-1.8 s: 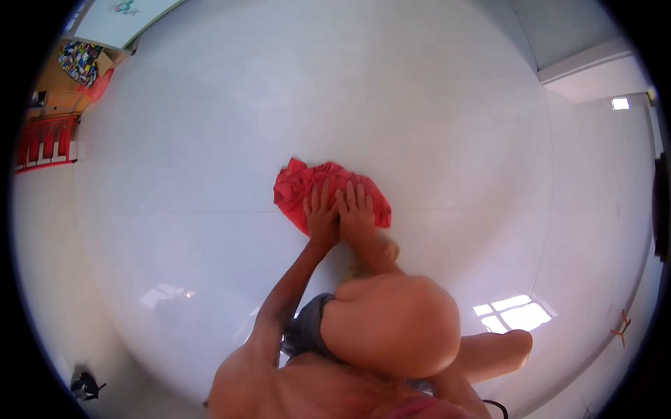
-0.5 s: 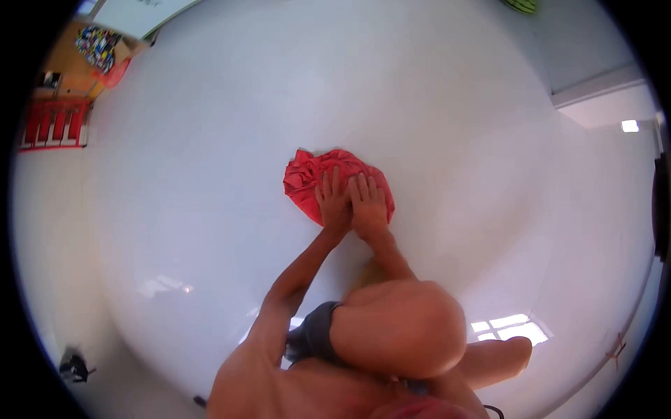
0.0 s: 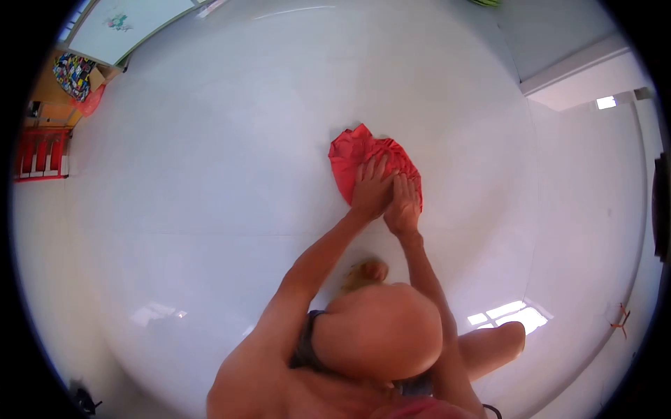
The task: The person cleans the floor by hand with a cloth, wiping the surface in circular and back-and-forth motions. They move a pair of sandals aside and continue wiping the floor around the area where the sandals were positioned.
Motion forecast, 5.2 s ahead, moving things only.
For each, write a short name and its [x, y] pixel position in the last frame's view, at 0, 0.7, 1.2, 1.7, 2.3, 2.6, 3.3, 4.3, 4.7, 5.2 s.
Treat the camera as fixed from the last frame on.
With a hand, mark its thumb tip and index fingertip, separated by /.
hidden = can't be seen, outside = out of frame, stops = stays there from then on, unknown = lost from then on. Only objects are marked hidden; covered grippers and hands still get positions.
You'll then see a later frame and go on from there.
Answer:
red cloth: [372, 166] [343, 215] [360, 185] [301, 213] [362, 189] [342, 196] [312, 193] stops
left hand: [394, 188]/[395, 167] [357, 229]/[361, 212] [370, 203]/[378, 185] [311, 227]/[315, 211] [375, 210]/[383, 195] [350, 215]/[358, 202] [325, 213]/[327, 198] stops
right hand: [394, 197]/[398, 174] [351, 247]/[362, 223] [366, 215]/[378, 195] [308, 240]/[316, 218] [366, 227]/[381, 206] [342, 228]/[358, 210] [341, 225]/[361, 207] [348, 224]/[369, 209] [346, 225]/[367, 211] [335, 225]/[355, 210]

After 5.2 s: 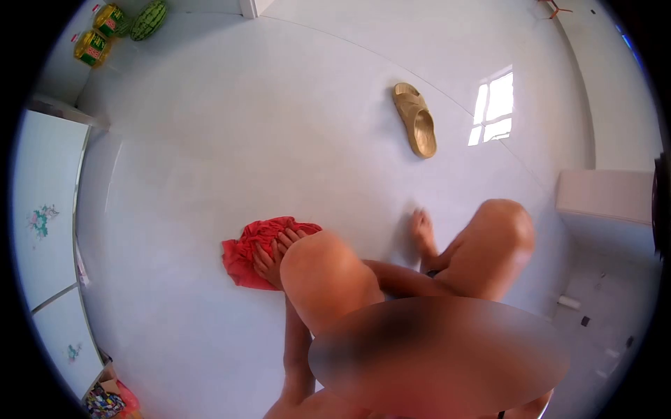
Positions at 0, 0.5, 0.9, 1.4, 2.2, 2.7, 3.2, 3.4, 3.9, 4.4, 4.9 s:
red cloth: [264, 248] [266, 244] [257, 224] [262, 232] [323, 225] [326, 221] [324, 223] [326, 223] [267, 235] [270, 234] [241, 204]
left hand: [287, 246]/[277, 236] [277, 238]/[261, 230] [273, 216]/[247, 212] [281, 236]/[256, 227] [402, 127]/[375, 120] [396, 129]/[373, 124] [393, 130]/[374, 126] [405, 128]/[385, 123] [287, 237]/[260, 225] [292, 236]/[270, 228] [262, 202]/[242, 188]
right hand: [300, 245]/[294, 221] [297, 205]/[290, 206] [438, 61]/[435, 61] [484, 213]/[489, 203] [488, 228]/[492, 216] [489, 227]/[493, 215] [489, 227]/[493, 215] [489, 228]/[493, 216] [489, 227]/[492, 215] [481, 201]/[482, 192] [426, 136]/[418, 133]

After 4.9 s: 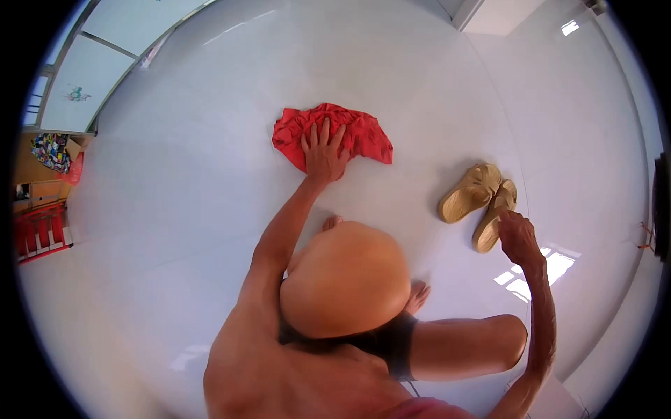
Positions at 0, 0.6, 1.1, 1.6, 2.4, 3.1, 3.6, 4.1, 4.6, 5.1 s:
red cloth: [329, 135] [295, 142] [260, 183] [291, 122] [260, 132] [263, 107] [304, 99] [311, 103] [321, 65] [414, 58]
left hand: [345, 150]/[343, 126] [304, 168]/[302, 145] [274, 199]/[266, 178] [309, 135]/[303, 114] [278, 141]/[264, 122] [289, 122]/[276, 103] [319, 127]/[307, 102] [312, 143]/[289, 112] [308, 93]/[298, 66] [412, 72]/[412, 53]
right hand: [501, 227]/[498, 219] [312, 162]/[313, 140] [284, 203]/[276, 182] [314, 143]/[314, 122] [286, 141]/[274, 124] [298, 107]/[276, 98] [322, 120]/[308, 99] [300, 125]/[296, 105] [307, 76]/[308, 61] [414, 74]/[417, 60]

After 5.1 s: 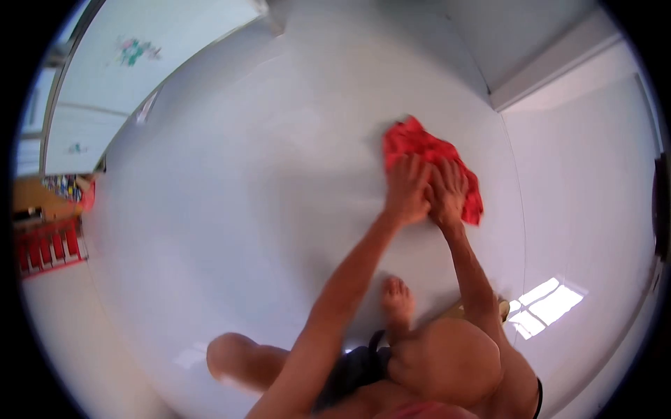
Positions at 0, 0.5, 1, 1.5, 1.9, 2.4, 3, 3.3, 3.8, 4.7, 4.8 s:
red cloth: [430, 168] [420, 192] [326, 204] [324, 170] [363, 190] [311, 219] [305, 221] [303, 220] stops
left hand: [424, 192]/[428, 167] [408, 211]/[409, 186] [322, 227]/[303, 207] [322, 192]/[306, 171] [359, 212]/[349, 185] [299, 228]/[285, 215] [294, 214]/[280, 209] stops
right hand: [427, 186]/[434, 167] [411, 204]/[419, 184] [319, 221]/[312, 201] [321, 187]/[316, 168] [360, 207]/[359, 187] [313, 239]/[302, 222] [305, 150]/[309, 149] [305, 149]/[307, 147] [303, 147]/[306, 145] [299, 146]/[307, 142] [299, 143]/[307, 140]

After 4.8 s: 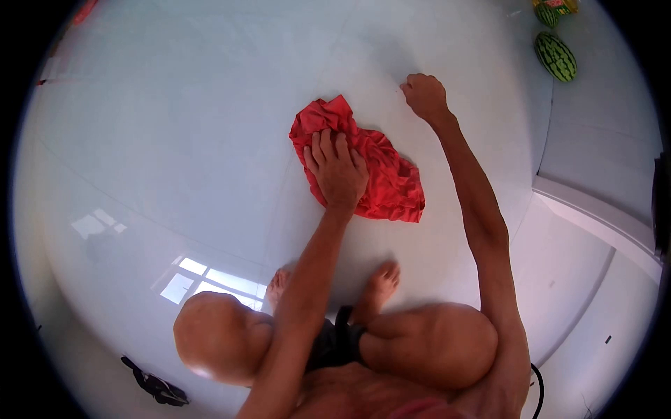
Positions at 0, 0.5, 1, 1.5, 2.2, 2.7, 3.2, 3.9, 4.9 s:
right hand: [400, 86]/[408, 90] [404, 85]/[412, 90] [400, 88]/[407, 92] [400, 88]/[406, 93] [403, 92]/[406, 93] [406, 99]/[411, 103] [413, 186]/[427, 176] [397, 130]/[401, 127] [392, 147]/[393, 145]

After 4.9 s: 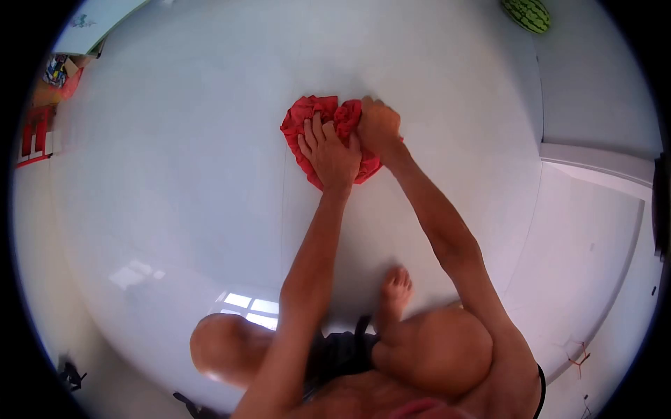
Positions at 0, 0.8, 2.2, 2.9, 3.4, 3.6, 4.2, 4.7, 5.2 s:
red cloth: [332, 139] [325, 128] [352, 180] [372, 157] [316, 113] [268, 117] [206, 109] [233, 83] [362, 86]
left hand: [352, 133]/[331, 123] [345, 127]/[327, 112] [358, 164]/[365, 150] [394, 201]/[408, 169] [335, 137]/[342, 112] [281, 130]/[284, 104] [216, 110]/[208, 91] [247, 84]/[237, 65] [360, 113]/[382, 83]
right hand: [367, 111]/[368, 109] [357, 119]/[361, 112] [386, 204]/[395, 176] [397, 204]/[407, 171] [364, 169]/[362, 136] [349, 173]/[342, 142] [350, 206]/[350, 186] [276, 104]/[282, 88] [326, 118]/[324, 86]

